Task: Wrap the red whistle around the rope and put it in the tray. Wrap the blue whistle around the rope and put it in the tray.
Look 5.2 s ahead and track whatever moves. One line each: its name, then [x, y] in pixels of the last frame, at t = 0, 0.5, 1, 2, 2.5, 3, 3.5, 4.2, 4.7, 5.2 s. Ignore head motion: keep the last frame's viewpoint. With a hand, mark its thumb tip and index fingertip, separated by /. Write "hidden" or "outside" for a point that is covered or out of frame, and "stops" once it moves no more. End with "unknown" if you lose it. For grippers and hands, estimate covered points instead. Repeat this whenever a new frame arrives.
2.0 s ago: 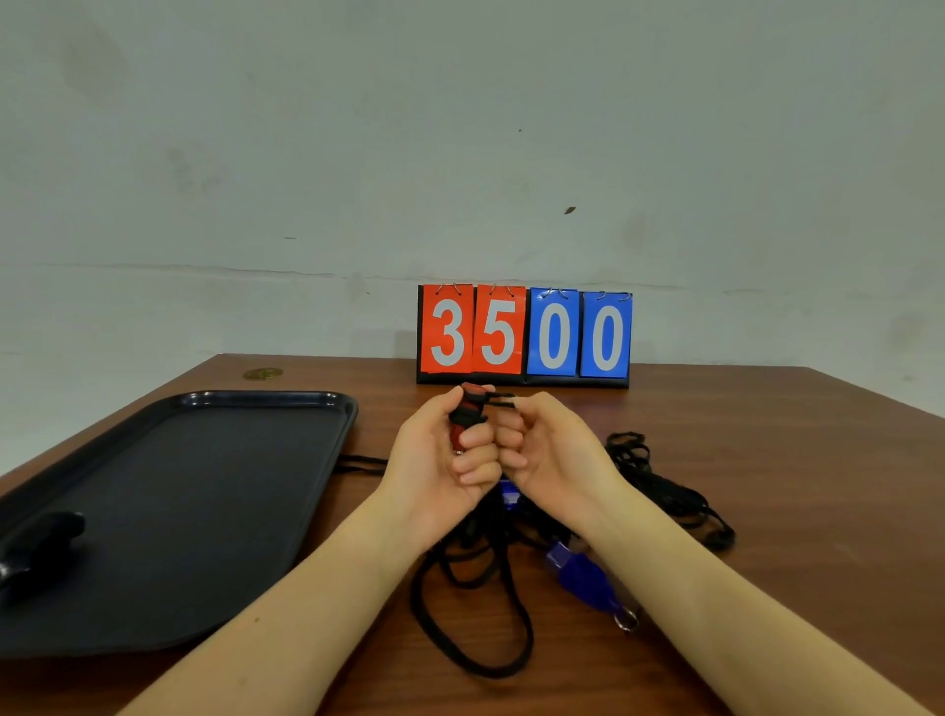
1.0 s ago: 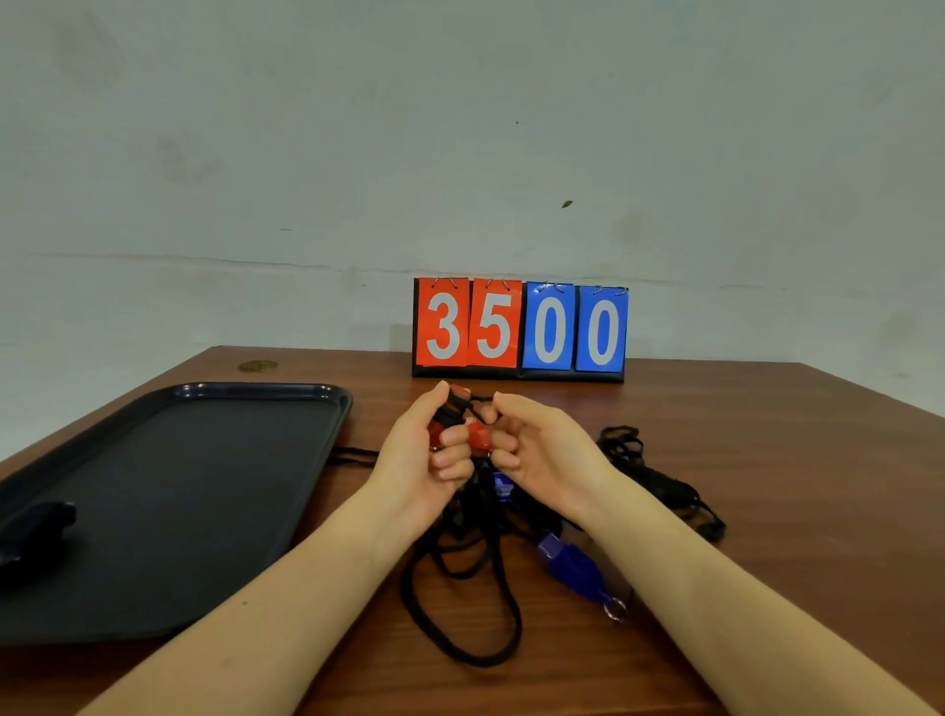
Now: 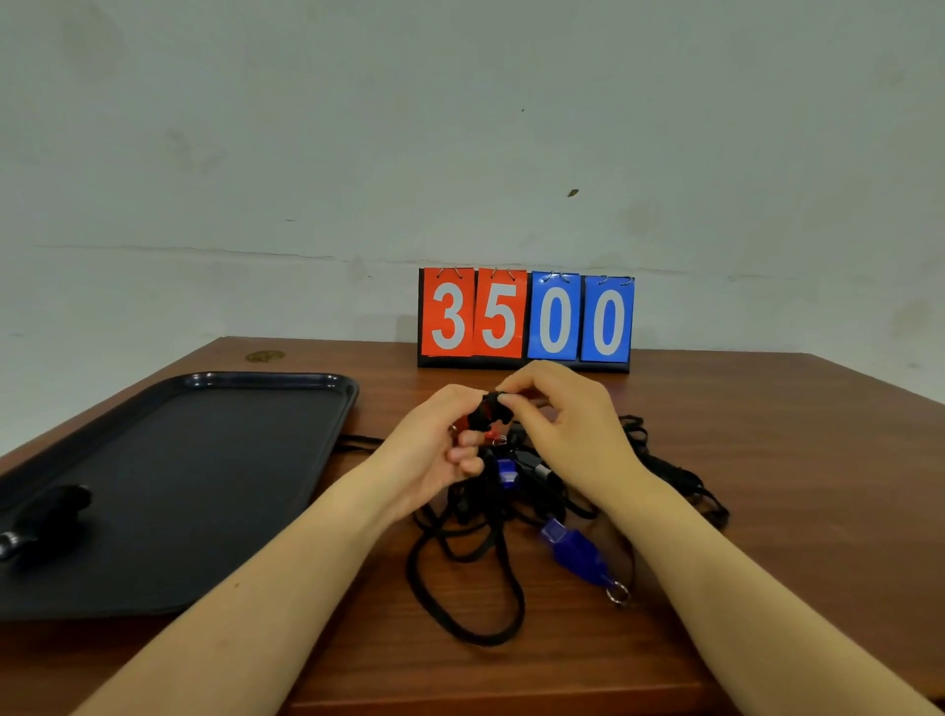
red whistle with black cord: [484, 412] [485, 428] [474, 412] [464, 414] [478, 411] [467, 415] [465, 408] [432, 379] [122, 506] [151, 511]
left hand: [486, 392]/[499, 400] [477, 412]/[493, 419] [466, 382]/[483, 400] [461, 385]/[478, 413] [464, 376]/[493, 428] [457, 381]/[490, 416] [447, 378]/[498, 408] [341, 337]/[356, 330] outside outside
right hand: [502, 394]/[495, 388] [498, 417]/[496, 419] [489, 395]/[473, 397] [481, 406]/[463, 407] [498, 385]/[482, 377] [485, 396]/[472, 377] [469, 401]/[462, 373] [415, 364]/[421, 343] [112, 494]/[143, 471] [141, 487]/[184, 452]

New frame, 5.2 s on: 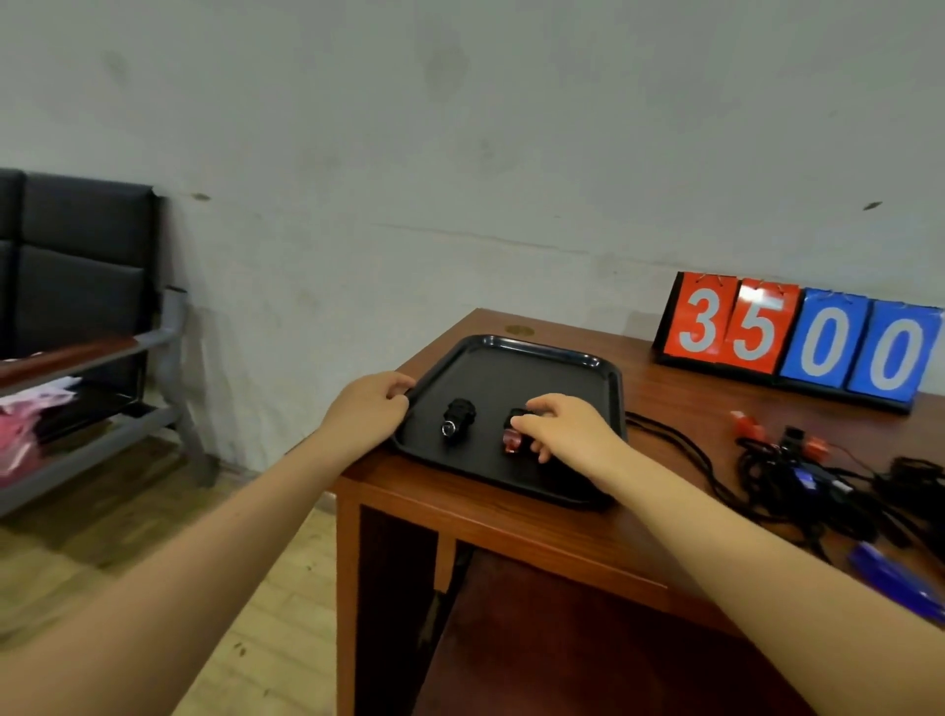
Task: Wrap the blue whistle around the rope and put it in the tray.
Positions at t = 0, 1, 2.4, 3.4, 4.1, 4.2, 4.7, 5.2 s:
blue whistle with black cord: [895, 582] [895, 582] [719, 375] [811, 442] [748, 409] [734, 406] [778, 386] [744, 387]
left hand: [396, 397]/[419, 385] [880, 535]/[891, 520] [698, 349]/[715, 364] [848, 417]/[868, 448] [760, 373]/[773, 384] [753, 378]/[750, 389] [789, 354]/[814, 372] [744, 359]/[769, 377]
right hand: [514, 411]/[524, 394] [923, 522]/[898, 509] outside [877, 409]/[864, 431] outside/[932, 412] outside/[935, 434] [772, 448]/[760, 413] [867, 404]/[850, 434]

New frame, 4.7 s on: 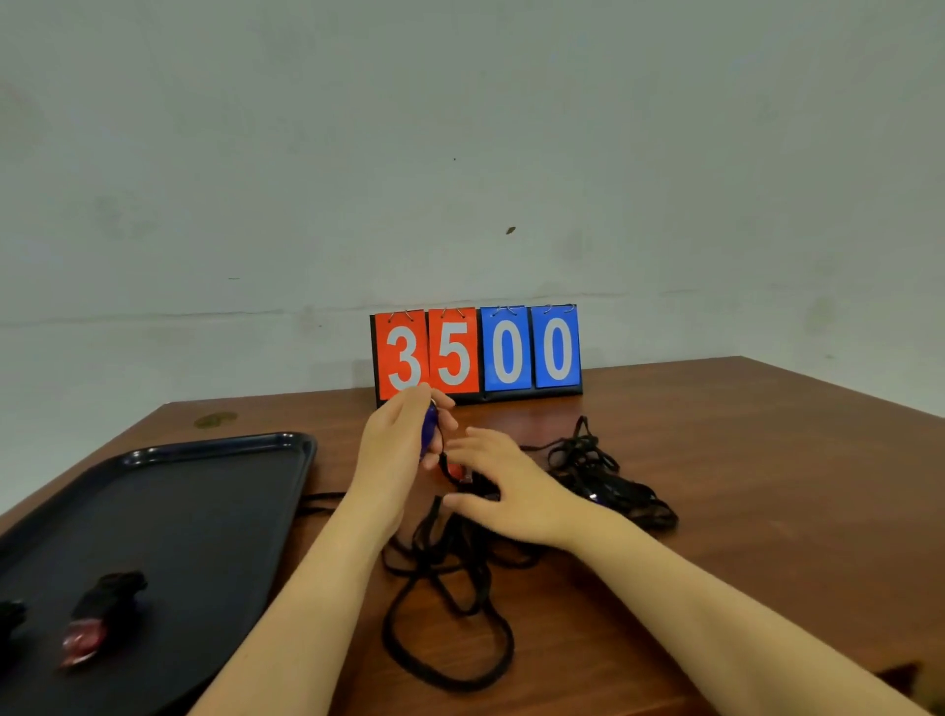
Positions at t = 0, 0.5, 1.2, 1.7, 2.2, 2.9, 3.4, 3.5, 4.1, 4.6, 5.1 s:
blue whistle with black cord: [428, 427] [408, 434] [427, 447] [419, 468] [423, 446] [437, 436] [445, 446] [456, 447] [462, 428] [447, 449] [491, 444]
left hand: [427, 392]/[449, 404] [401, 404]/[425, 418] [448, 437]/[446, 441] [420, 445]/[435, 447] [427, 431]/[415, 428] [432, 429]/[422, 429] [444, 436]/[448, 423] [453, 436]/[456, 423] [452, 422]/[458, 408] [448, 433]/[460, 421] [475, 432]/[492, 420]
right hand: [444, 492]/[437, 454] [507, 418]/[500, 453] [540, 406]/[523, 421] [511, 431]/[499, 444] [503, 439]/[493, 455] [467, 477]/[454, 484] [477, 446]/[462, 454] [507, 416]/[492, 423] [470, 462]/[457, 465] [480, 446]/[478, 467] [507, 415]/[500, 431]

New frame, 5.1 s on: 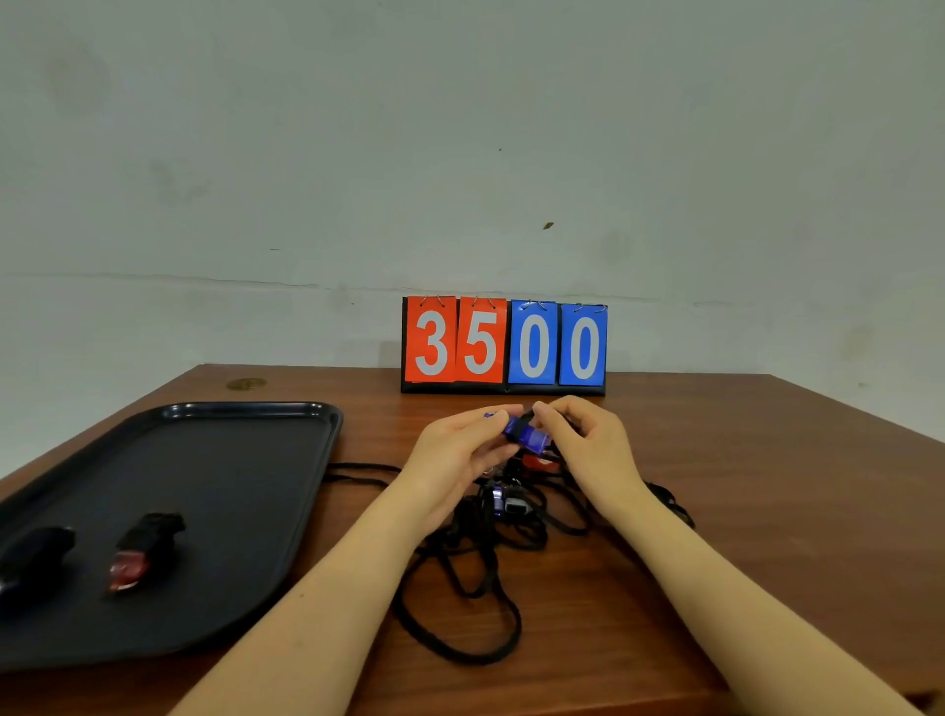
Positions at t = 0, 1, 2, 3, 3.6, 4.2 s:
blue whistle with black cord: [520, 431] [484, 425] [483, 396] [510, 421] [434, 382] [388, 387]
left hand: [504, 418]/[521, 409] [473, 408]/[482, 390] [463, 386]/[470, 369] [495, 404]/[512, 393] [421, 383]/[438, 376] [374, 388]/[392, 381]
right hand: [536, 406]/[527, 420] [512, 436]/[503, 457] [496, 447]/[507, 480] [532, 407]/[522, 428] [524, 418]/[518, 439] [495, 452]/[502, 477]

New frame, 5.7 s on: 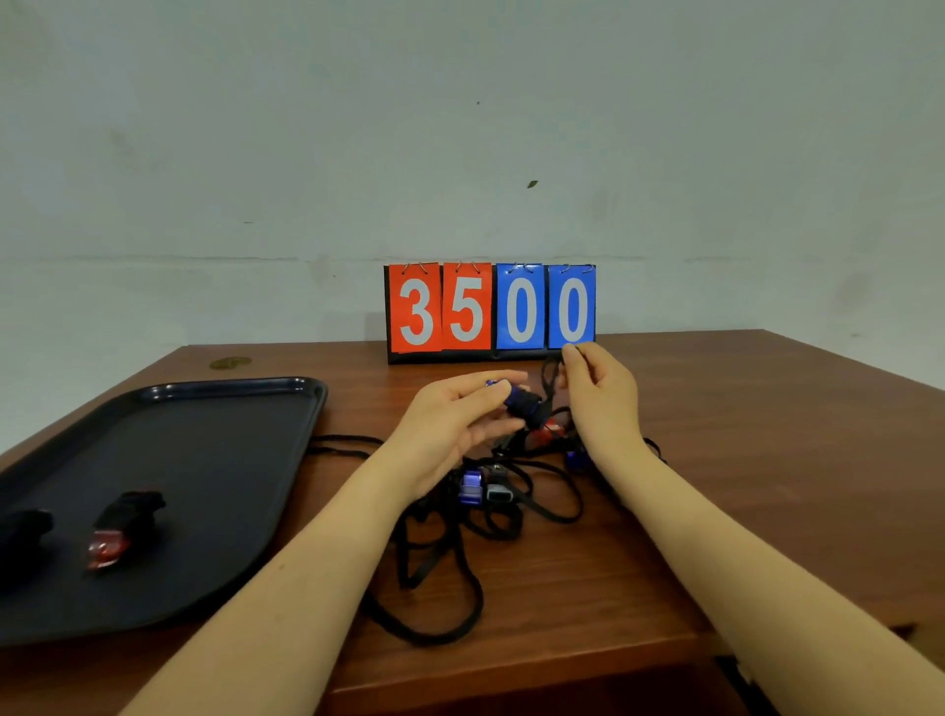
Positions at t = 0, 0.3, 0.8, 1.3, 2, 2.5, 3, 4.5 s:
blue whistle with black cord: [520, 402] [510, 376] [408, 343] [380, 362] [453, 361] [455, 394] [516, 377] [497, 377]
left hand: [506, 390]/[526, 379] [490, 364]/[510, 351] [392, 347]/[412, 342] [367, 367]/[377, 357] [437, 351]/[440, 337] [456, 379]/[463, 363] [492, 361]/[513, 353] [476, 364]/[492, 352]
right hand: [569, 347]/[557, 372] [531, 372]/[517, 386] [489, 403]/[486, 415] [542, 360]/[531, 353] [499, 370]/[460, 383] [483, 398]/[484, 410] [524, 358]/[508, 371] [512, 362]/[494, 374]

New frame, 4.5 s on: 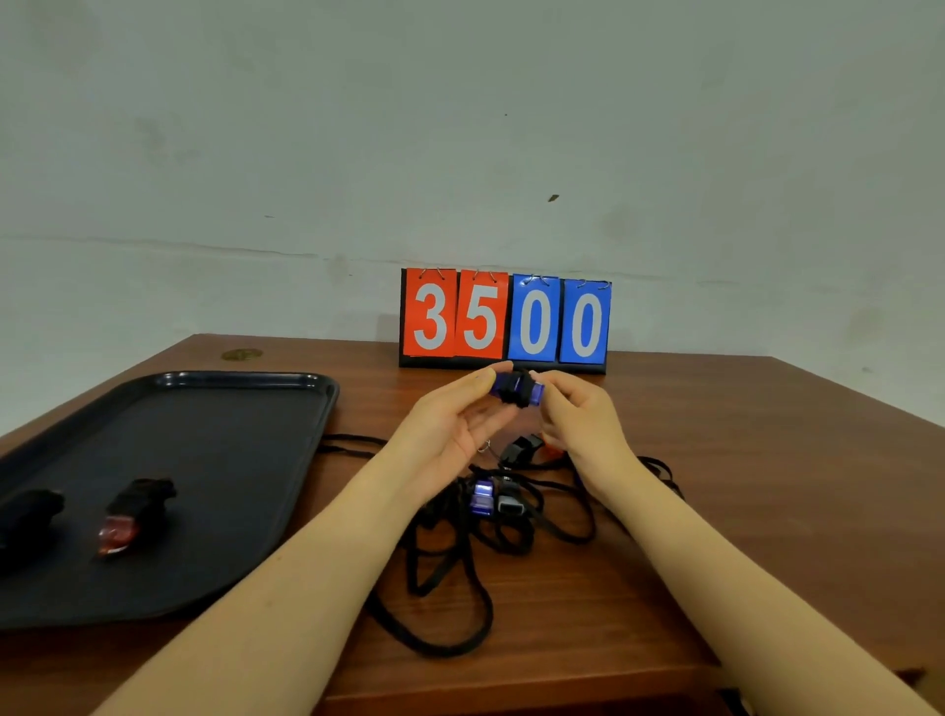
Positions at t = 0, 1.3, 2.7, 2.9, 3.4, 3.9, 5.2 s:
blue whistle with black cord: [515, 388] [505, 398] [490, 399] [497, 405] [507, 408] [500, 406] [496, 401]
left hand: [495, 374]/[512, 363] [486, 372]/[509, 381] [472, 365]/[497, 394] [487, 383]/[496, 396] [510, 383]/[518, 414] [500, 385]/[505, 413] [499, 380]/[503, 397]
right hand: [531, 375]/[512, 385] [526, 381]/[517, 388] [510, 391]/[498, 380] stops

